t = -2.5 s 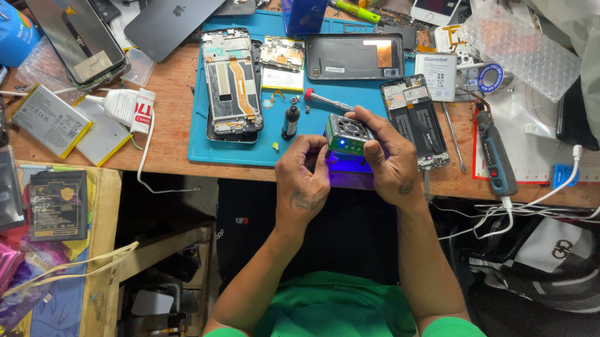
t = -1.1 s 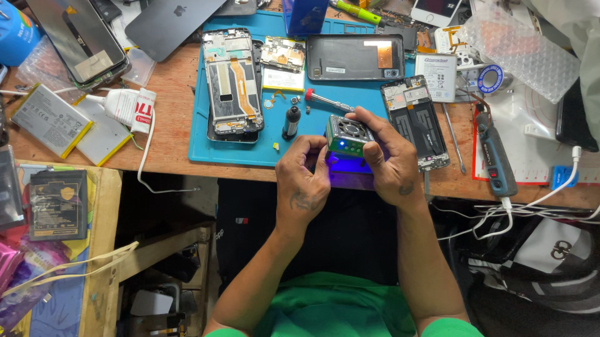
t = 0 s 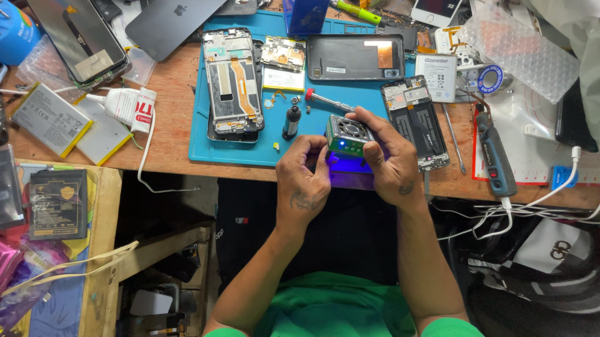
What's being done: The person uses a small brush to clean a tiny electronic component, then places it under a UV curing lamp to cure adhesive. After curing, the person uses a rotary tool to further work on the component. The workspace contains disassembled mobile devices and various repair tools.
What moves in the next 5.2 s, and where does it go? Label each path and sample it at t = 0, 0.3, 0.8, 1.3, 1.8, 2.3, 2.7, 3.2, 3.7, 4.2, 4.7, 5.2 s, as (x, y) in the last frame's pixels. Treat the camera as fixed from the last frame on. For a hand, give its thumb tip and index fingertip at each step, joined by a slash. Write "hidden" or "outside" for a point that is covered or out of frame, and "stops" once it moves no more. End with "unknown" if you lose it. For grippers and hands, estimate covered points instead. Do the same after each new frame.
green UV curing lamp: (350, 136) (350, 136) (350, 136) (350, 136) (350, 135) (349, 135) (349, 135) (350, 135) (349, 135) (350, 135) (349, 135) (363, 122)
tiny electronic component: (333, 159) (333, 159) (333, 159) (333, 159) (333, 158) (333, 159) (333, 159) (333, 159) (332, 159) (333, 159) (332, 159) (338, 146)
right hand: (367, 148)/(358, 110) (367, 148)/(358, 110) (367, 147)/(357, 111) (367, 147)/(358, 111) (369, 147)/(357, 111) (368, 147)/(358, 111) (369, 146)/(357, 111) (369, 146)/(357, 110) (368, 146)/(357, 111) (368, 146)/(356, 111) (367, 147)/(357, 111) (384, 130)/(372, 103)

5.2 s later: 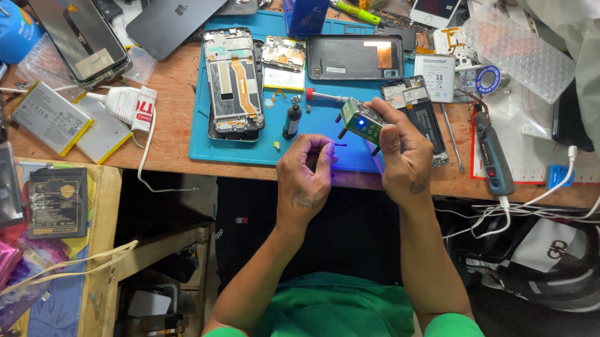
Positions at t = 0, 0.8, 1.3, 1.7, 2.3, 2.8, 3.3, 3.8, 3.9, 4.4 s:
green UV curing lamp: (364, 122) (344, 133) stops
tiny electronic component: (338, 145) (332, 154) stops
right hand: (385, 129)/(373, 102) (361, 145)/(356, 109) unknown

